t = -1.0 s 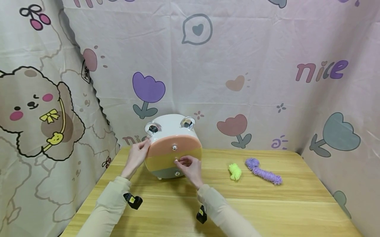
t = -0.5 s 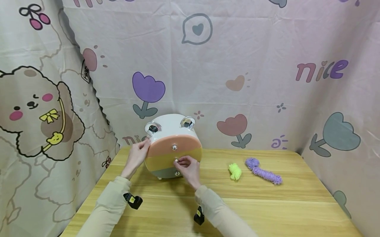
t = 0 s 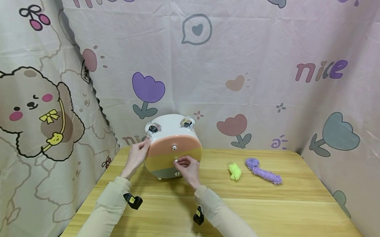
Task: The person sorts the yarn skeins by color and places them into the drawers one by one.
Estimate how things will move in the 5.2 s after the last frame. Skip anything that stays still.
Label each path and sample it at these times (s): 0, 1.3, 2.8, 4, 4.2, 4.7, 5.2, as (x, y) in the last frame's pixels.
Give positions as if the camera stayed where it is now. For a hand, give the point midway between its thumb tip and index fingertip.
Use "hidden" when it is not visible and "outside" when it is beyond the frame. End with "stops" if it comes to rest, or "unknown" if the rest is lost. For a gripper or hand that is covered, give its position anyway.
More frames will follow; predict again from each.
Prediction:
yellow drawer: (170, 161) (171, 165) (175, 172) (176, 175) stops
right hand: (171, 164) (171, 168) (174, 180) (175, 185) (175, 186) (188, 183) (232, 172)

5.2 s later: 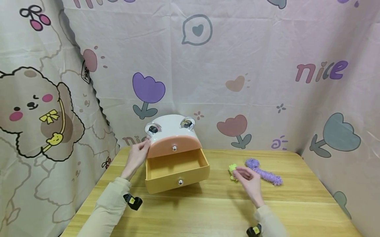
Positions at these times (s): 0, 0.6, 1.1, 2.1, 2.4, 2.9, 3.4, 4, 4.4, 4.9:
long purple yarn skein: (268, 176) (268, 176) (268, 176) (267, 176) (267, 177) (266, 176) (266, 173) (262, 167) (253, 162) (242, 159)
right hand: (232, 172) (272, 170) (275, 176) (274, 181) (274, 182) (272, 183) (273, 181) (267, 173) (260, 168) (249, 164)

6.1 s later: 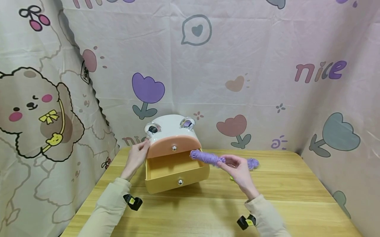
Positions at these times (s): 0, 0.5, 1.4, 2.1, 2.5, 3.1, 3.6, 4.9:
long purple yarn skein: (207, 158) (191, 158) (175, 158) (172, 170) stops
right hand: (216, 163) (200, 162) (183, 160) (181, 159) (183, 159) (203, 153) (228, 151) (254, 162)

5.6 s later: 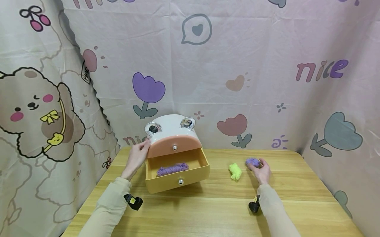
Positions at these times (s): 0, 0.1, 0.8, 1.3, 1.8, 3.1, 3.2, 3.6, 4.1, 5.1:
small purple yarn bundle: (253, 163) (253, 163) (252, 162) (251, 162) (250, 161) (243, 154) (241, 153) (237, 150) (229, 147) (204, 150)
right hand: (253, 163) (253, 163) (252, 163) (250, 164) (251, 164) (244, 157) (242, 155) (238, 153) (229, 150) (205, 153)

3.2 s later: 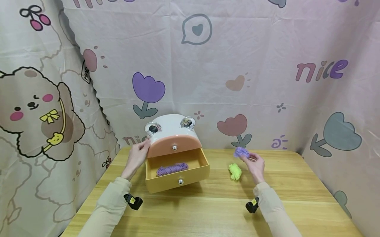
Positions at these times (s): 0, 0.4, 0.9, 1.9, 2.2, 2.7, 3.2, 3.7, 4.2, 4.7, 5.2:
small purple yarn bundle: (241, 153) (237, 149) (229, 147) (204, 150) (196, 156) (193, 161) stops
right hand: (242, 155) (237, 153) (229, 150) (205, 152) (202, 152) (202, 153) (203, 158) (196, 171) (189, 179) (184, 182) (180, 184)

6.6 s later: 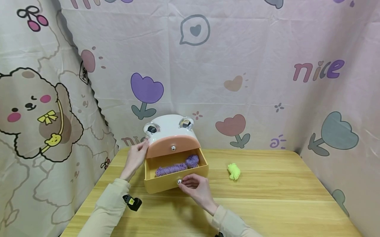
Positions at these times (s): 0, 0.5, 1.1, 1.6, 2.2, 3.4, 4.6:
yellow drawer: (176, 176) (175, 174) (174, 171) (173, 168) (171, 165) (169, 162) (170, 161)
right hand: (176, 185) (175, 183) (174, 177) (173, 173) (172, 168) (171, 165) (172, 177)

